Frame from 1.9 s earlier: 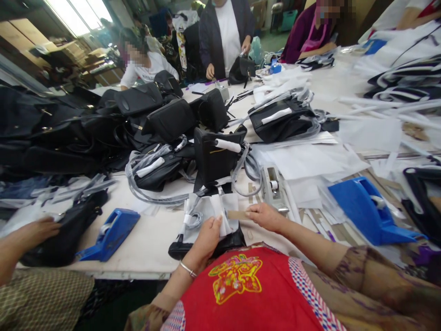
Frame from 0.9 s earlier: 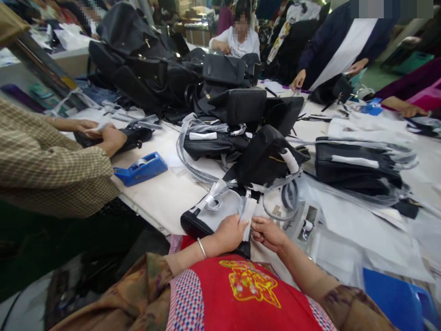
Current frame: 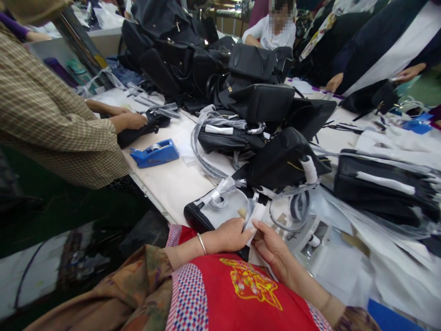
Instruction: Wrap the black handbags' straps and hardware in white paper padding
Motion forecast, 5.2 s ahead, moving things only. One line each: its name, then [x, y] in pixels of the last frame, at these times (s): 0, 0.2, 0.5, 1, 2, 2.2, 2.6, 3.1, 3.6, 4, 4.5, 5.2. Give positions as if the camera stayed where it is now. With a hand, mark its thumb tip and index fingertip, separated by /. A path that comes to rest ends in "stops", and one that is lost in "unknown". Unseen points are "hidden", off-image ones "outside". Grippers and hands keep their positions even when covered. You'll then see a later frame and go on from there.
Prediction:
right hand: [251, 222]/[248, 221] [254, 222]/[248, 220] [256, 221]/[252, 222] [256, 227]/[259, 230] [254, 211]/[251, 216] [242, 210]/[246, 218] [244, 213]/[245, 216] stops

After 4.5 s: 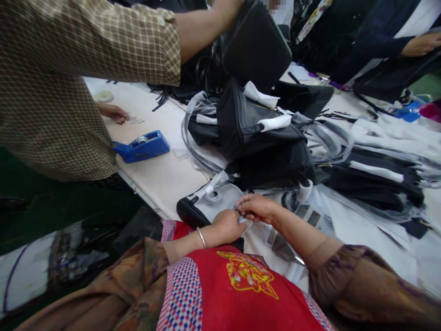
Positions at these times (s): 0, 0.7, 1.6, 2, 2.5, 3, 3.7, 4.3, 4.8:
right hand: [239, 210]/[237, 208] [240, 209]/[239, 207] [240, 210]/[239, 206] [241, 209]/[241, 208] [240, 211]/[240, 210] [241, 210]/[240, 209] [241, 207]/[247, 211] [244, 211]/[242, 211] [247, 190]/[247, 192]

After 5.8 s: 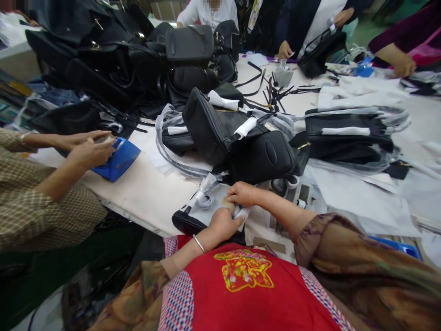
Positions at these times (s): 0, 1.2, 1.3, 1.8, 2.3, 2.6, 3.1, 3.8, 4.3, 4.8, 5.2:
right hand: [230, 200]/[230, 204] [249, 217]/[250, 218] [249, 216]/[251, 219] [255, 219]/[249, 220] [244, 215]/[246, 216] [242, 213]/[244, 214] [241, 204]/[235, 206] [239, 214]/[236, 213] [240, 214]/[239, 217] [244, 215]/[241, 218] [247, 216]/[240, 215]

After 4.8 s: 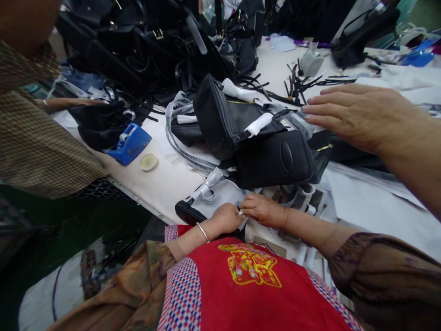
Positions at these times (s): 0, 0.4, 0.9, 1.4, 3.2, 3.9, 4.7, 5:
folded white paper strap wrap: [243, 217] [243, 217] [242, 217] [247, 209] [249, 210] [247, 211] [247, 206] [247, 207]
right hand: [246, 214]/[243, 216] [249, 215]/[242, 213] [250, 214]/[242, 212] [256, 214]/[253, 207] [311, 233]/[306, 233] [302, 261]/[300, 266] [242, 213]/[244, 220] [239, 213]/[245, 221]

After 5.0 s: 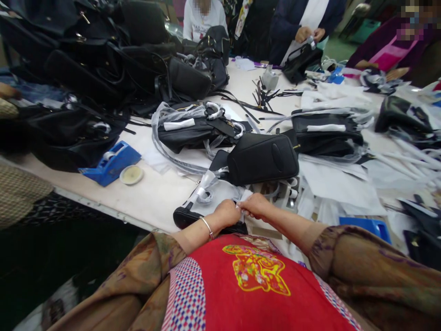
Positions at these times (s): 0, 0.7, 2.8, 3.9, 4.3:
black handbag with wrapped straps: [210, 203] [210, 203] [216, 203] [165, 174] [222, 206]
folded white paper strap wrap: [243, 200] [243, 203] [243, 202] [197, 156] hidden
left hand: [241, 208]/[237, 214] [240, 208]/[237, 216] [190, 187]/[188, 197] [176, 151]/[174, 144] [237, 199]/[239, 194]
right hand: [237, 206]/[244, 212] [242, 209]/[246, 214] [248, 200]/[249, 199] [224, 193]/[218, 183] [253, 206]/[246, 204]

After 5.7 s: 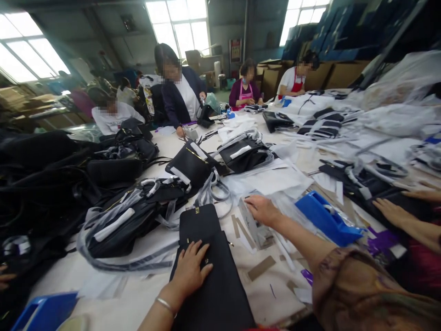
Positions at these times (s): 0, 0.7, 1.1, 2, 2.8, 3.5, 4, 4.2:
translucent white paper sheet: [260, 184] [260, 184] [245, 175] [226, 223] [217, 252] [182, 251] [163, 257] [158, 258]
left hand: [209, 266]/[208, 246] [208, 258]/[208, 241] [207, 253]/[208, 238] [224, 235]/[221, 236] [218, 237]/[221, 243] [185, 242]/[186, 243] [171, 263]/[168, 261] [171, 265]/[168, 264]

